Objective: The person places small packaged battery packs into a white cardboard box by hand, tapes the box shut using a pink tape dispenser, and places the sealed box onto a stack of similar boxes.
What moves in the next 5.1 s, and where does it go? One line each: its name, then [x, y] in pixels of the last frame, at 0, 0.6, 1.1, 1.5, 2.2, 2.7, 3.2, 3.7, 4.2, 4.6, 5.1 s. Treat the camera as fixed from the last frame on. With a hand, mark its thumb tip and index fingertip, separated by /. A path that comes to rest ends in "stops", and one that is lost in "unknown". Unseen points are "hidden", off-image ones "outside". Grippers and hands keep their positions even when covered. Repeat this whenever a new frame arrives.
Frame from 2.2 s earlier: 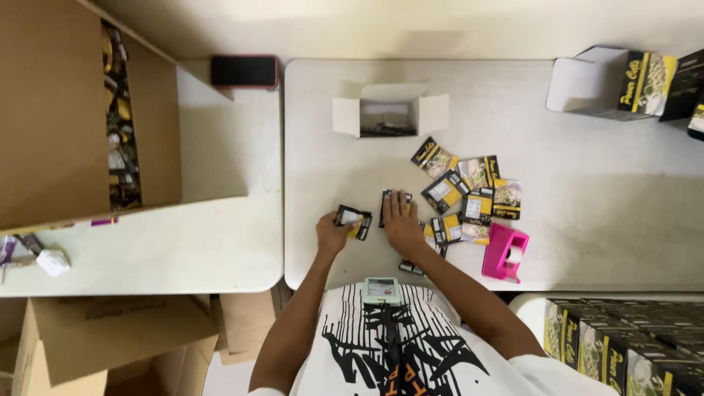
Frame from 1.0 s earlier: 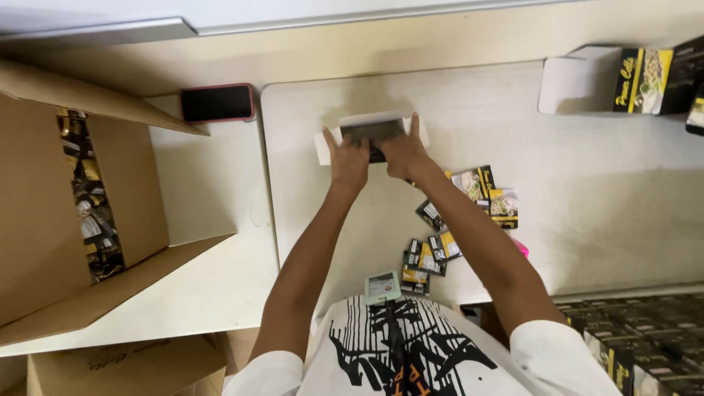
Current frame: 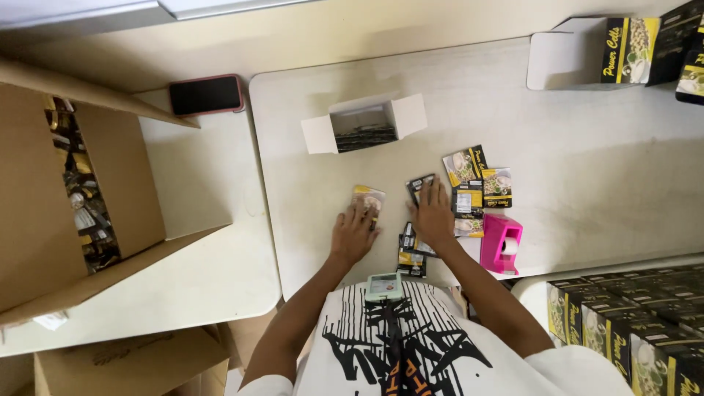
small white cardboard box: [364, 124] [364, 124] [368, 128] [362, 119] [362, 120] [361, 127] [371, 137] stops
black and yellow sachet: [367, 204] [366, 211] [358, 133] [349, 119] hidden hidden hidden hidden hidden hidden hidden
black and yellow sachet: [424, 190] [416, 195] [384, 130] [375, 111] hidden hidden hidden hidden hidden hidden hidden
black and yellow sachet: [465, 165] [465, 165] [465, 165] [465, 165] [465, 165] [465, 165] [443, 169] [432, 182] [388, 210] [386, 216] [381, 219]
black and yellow sachet: [416, 239] [416, 239] [416, 239] [416, 239] [416, 239] [416, 239] [402, 234] [333, 221] [330, 232] [327, 240] [326, 239]
black and yellow sachet: [411, 262] [411, 262] [411, 262] [411, 262] [411, 262] [411, 262] [411, 262] [361, 242] [360, 260] stops
left hand: [381, 231]/[373, 206] [359, 217]/[364, 200] [345, 144]/[357, 134] [363, 146]/[353, 136] [363, 159]/[355, 131] [369, 171]/[354, 138] [397, 247]/[405, 233] [343, 224]/[320, 216] [341, 242]/[328, 217] [338, 256]/[331, 227] [339, 254]/[327, 225]
right hand: [409, 204]/[427, 181] [424, 205]/[412, 184] [402, 141]/[383, 119] [393, 134]/[379, 124] [385, 153]/[371, 126] [383, 158]/[376, 131] [420, 189]/[421, 174] [416, 195]/[428, 182] [378, 239]/[385, 208] [373, 239]/[384, 209] [378, 223]/[395, 202]

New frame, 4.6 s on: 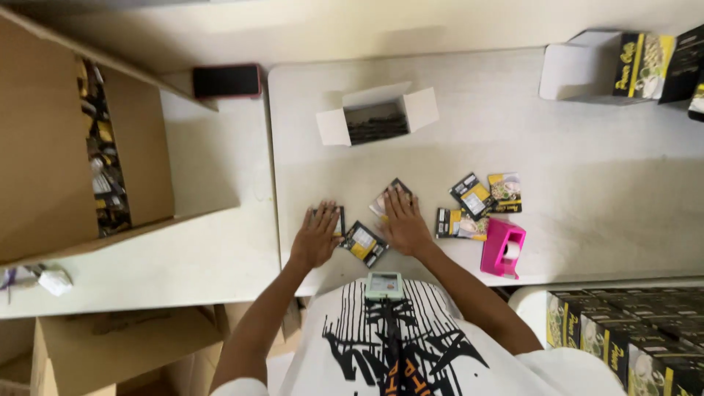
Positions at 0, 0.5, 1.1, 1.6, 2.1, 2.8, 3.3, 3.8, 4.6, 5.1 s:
small white cardboard box: [376, 118] [376, 118] [376, 118] [376, 118] [376, 118] [376, 118] [376, 118] [327, 83] [297, 131] [297, 131]
black and yellow sachet: [392, 199] [386, 202] [449, 305] hidden hidden hidden hidden hidden hidden hidden
black and yellow sachet: [473, 196] [473, 196] [473, 196] [473, 196] [473, 196] [473, 196] [473, 196] [425, 200] [370, 206] [301, 244]
black and yellow sachet: [449, 223] [449, 223] [449, 223] [449, 223] [449, 223] [449, 223] [449, 223] [449, 223] [382, 221] [377, 238]
black and yellow sachet: [472, 227] [472, 227] [472, 227] [472, 227] [472, 227] [472, 227] [472, 227] [472, 227] [397, 215] [346, 232]
black and yellow sachet: [331, 221] [330, 220] [297, 305] [302, 306] [292, 243] [297, 242] [329, 101] hidden hidden hidden
black and yellow sachet: [364, 243] [364, 243] [364, 243] [364, 243] [332, 233] [354, 251] [360, 97] hidden hidden hidden
left hand: [343, 239]/[336, 209] [345, 236]/[333, 208] [330, 308]/[310, 292] [310, 305]/[287, 290] [294, 258]/[303, 229] [293, 250]/[294, 229] [315, 114]/[324, 104] [346, 146]/[332, 94] [317, 242]/[306, 226] [310, 241]/[306, 225]
right hand: [379, 222]/[390, 192] [384, 207]/[402, 186] [454, 308]/[449, 299] [427, 296]/[423, 298] [338, 255]/[326, 236] [358, 267]/[347, 250] [381, 104]/[369, 88] [363, 134]/[349, 102] [356, 222]/[371, 198] [361, 253]/[351, 233]

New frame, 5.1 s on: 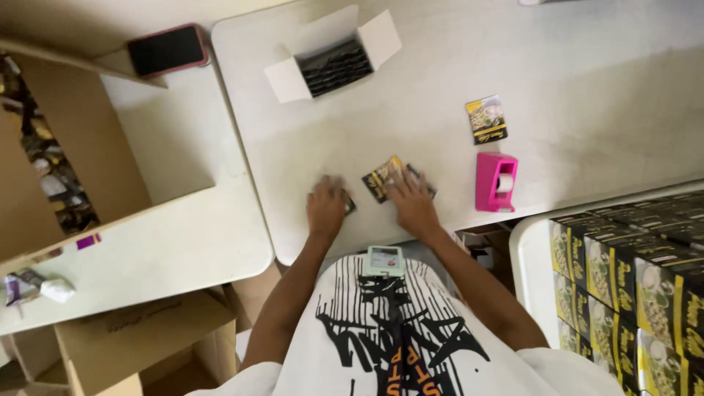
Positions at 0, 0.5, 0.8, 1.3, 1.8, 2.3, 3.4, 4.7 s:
small white cardboard box: [333, 61] [333, 61] [333, 61] [333, 61] [333, 61] [343, 41] [328, 57] [367, 40]
black and yellow sachet: [486, 119] [486, 119] [486, 119] [486, 119] [486, 119] [486, 119] [451, 132] [472, 124]
black and yellow sachet: [339, 198] [325, 187] [332, 188] [345, 188] [334, 39] hidden hidden hidden
black and yellow sachet: [418, 184] [446, 202] [446, 202] [446, 202] [446, 202] [446, 202] [412, 187] [370, 164]
black and yellow sachet: [386, 179] [388, 161] [389, 181] [399, 183] [359, 16] hidden hidden hidden
left hand: [345, 196]/[338, 179] [356, 210]/[336, 173] [338, 200]/[324, 165] [336, 185]/[337, 179] [336, 67]/[343, 52] [338, 62]/[335, 59] [402, 205]/[418, 188] [382, 181]/[363, 150]
right hand: [401, 202]/[388, 182] [373, 179]/[386, 151] [395, 164]/[403, 153] [404, 182]/[393, 169] [402, 44]/[381, 28] [382, 47]/[368, 38] [442, 161]/[438, 140] [388, 67]/[394, 39]

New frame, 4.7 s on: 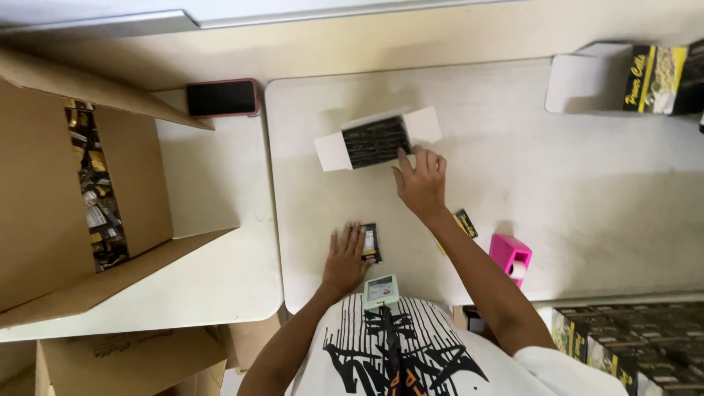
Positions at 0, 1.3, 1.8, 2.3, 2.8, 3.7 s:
black and yellow sachet: [460, 228] [446, 203] [400, 120] hidden hidden hidden
black and yellow sachet: [365, 243] [365, 127] hidden hidden hidden hidden
left hand: [374, 259]/[360, 228] [363, 136]/[369, 126] [361, 137]/[367, 129] [369, 139]/[372, 144] [210, 145]/[187, 135] [166, 153]/[146, 143]
right hand: [393, 169]/[401, 149] [451, 206]/[447, 200] [411, 127]/[399, 123] [398, 132]/[394, 125] [384, 141]/[376, 124] [408, 197]/[408, 191]

